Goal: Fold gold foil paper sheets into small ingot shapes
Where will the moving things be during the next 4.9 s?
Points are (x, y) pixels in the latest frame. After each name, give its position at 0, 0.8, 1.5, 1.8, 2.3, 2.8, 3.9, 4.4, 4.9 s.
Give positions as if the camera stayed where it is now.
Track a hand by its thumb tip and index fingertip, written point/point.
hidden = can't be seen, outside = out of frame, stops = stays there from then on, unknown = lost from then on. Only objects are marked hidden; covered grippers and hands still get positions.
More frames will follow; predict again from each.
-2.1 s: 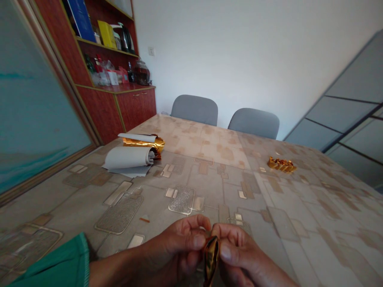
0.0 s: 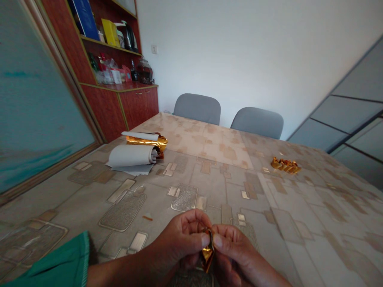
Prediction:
gold foil paper ingot: (208, 250) (211, 242) (211, 224) (209, 222) (218, 249) (210, 240) (211, 231) (210, 242) (210, 243)
left hand: (215, 238)/(208, 233) (211, 237)/(212, 226) (203, 223)/(209, 210) (211, 236)/(216, 237) (216, 261)/(212, 268) (203, 225)/(207, 230) (206, 224)/(207, 225) (208, 227)/(209, 222) (209, 226)/(207, 225)
right hand: (215, 235)/(212, 258) (219, 229)/(225, 264) (225, 229)/(214, 232) (220, 237)/(210, 246) (230, 262)/(219, 253) (220, 241)/(211, 241) (222, 226)/(222, 255) (220, 234)/(214, 258) (219, 237)/(222, 262)

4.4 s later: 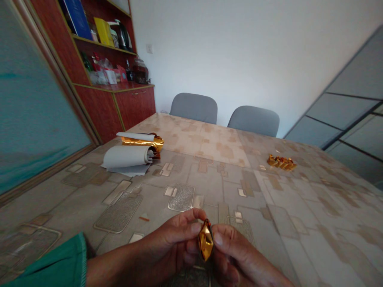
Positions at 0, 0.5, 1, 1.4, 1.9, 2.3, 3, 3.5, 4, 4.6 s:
gold foil paper ingot: (206, 240) (206, 241) (206, 243) (205, 240) (208, 229) (207, 219) (207, 240) (205, 245) (201, 220) (204, 217)
left hand: (204, 226)/(205, 221) (205, 225)/(203, 224) (210, 241)/(204, 228) (208, 238)/(207, 227) (207, 235)/(211, 216) (204, 227)/(205, 211) (203, 229)/(206, 220) (211, 245)/(202, 232) (204, 220)/(205, 213) (206, 218)/(203, 212)
right hand: (217, 232)/(211, 256) (215, 235)/(219, 259) (215, 235)/(218, 265) (216, 230)/(221, 267) (217, 223)/(216, 245) (218, 221)/(217, 225) (217, 222)/(214, 252) (217, 233)/(213, 266) (208, 232)/(208, 207) (202, 233)/(200, 217)

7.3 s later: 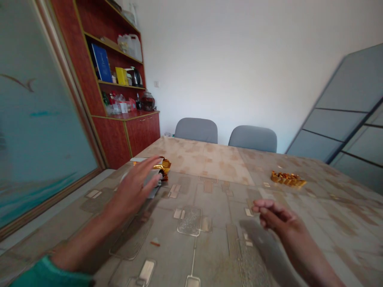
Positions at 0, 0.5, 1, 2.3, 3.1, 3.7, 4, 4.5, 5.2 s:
gold foil sheet with white back: hidden (147, 182) (147, 182) (147, 180) (147, 170) (147, 170) (145, 170) (155, 162) (212, 249)
left hand: (159, 176)/(161, 165) (143, 175)/(144, 174) (143, 174)/(145, 176) (140, 187)/(146, 177) (142, 168)/(141, 171) (144, 167)/(138, 171) (141, 166)/(138, 172) (142, 166)/(145, 163) (206, 263)/(216, 251)
right hand: (258, 206)/(255, 205) (237, 226)/(232, 228) (236, 225)/(234, 228) (238, 230)/(232, 234) (235, 229)/(231, 232) (236, 230)/(231, 234) (236, 230)/(231, 233) (233, 235)/(230, 221) (227, 257)/(229, 267)

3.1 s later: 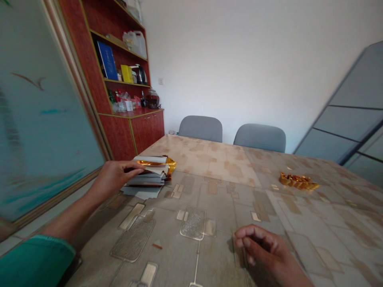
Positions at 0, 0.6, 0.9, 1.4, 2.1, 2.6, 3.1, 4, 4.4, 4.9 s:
gold foil sheet with white back: (150, 169) (149, 169) (148, 170) (158, 162) (217, 256) (216, 258) (219, 255) (217, 252) stops
left hand: (145, 168)/(144, 170) (147, 167)/(141, 170) (144, 165)/(141, 171) (145, 166)/(148, 162) (211, 270)/(221, 258) (204, 276)/(206, 277) (196, 265)/(200, 272) outside/(224, 273) outside/(227, 272) outside/(227, 271)
right hand: (242, 236)/(237, 238) (243, 237)/(237, 240) (243, 238)/(237, 240) (239, 242)/(236, 226) (233, 265)/(235, 276) (229, 268)/(223, 259) (239, 263)/(240, 281) (232, 244)/(243, 258) (232, 242)/(239, 255) (234, 241)/(240, 255)

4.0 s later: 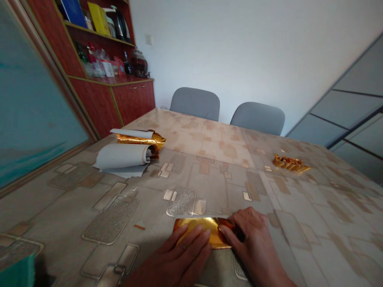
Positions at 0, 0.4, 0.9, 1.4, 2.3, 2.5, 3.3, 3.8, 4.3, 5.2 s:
left hand: (196, 271)/(211, 250) (194, 271)/(214, 249) (193, 273)/(214, 248) (193, 260)/(210, 246) outside/(189, 254) outside/(188, 253) (170, 273)/(188, 255) (184, 241)/(189, 246) (190, 239)/(193, 241) (188, 245)/(191, 255)
right hand: (221, 222)/(230, 235) (222, 222)/(227, 232) (223, 220)/(228, 232) (217, 271)/(202, 252) (231, 267)/(221, 251) (236, 267)/(222, 251) (223, 262)/(212, 249) (230, 250)/(230, 257) (212, 245)/(213, 249) (221, 248)/(219, 256)

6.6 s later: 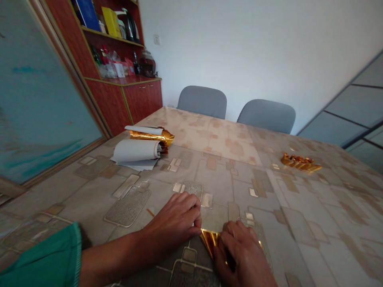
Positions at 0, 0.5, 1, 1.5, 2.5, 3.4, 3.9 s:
left hand: (204, 230)/(195, 228) (205, 231)/(196, 227) (205, 228)/(195, 228) (200, 221)/(195, 226) (203, 275)/(214, 257) (198, 280)/(222, 274) outside/(219, 260)
right hand: (222, 243)/(220, 255) (215, 241)/(217, 246) (218, 244)/(213, 245) (218, 238)/(214, 246) (219, 242)/(215, 254) (218, 233)/(214, 241) (226, 221)/(223, 230)

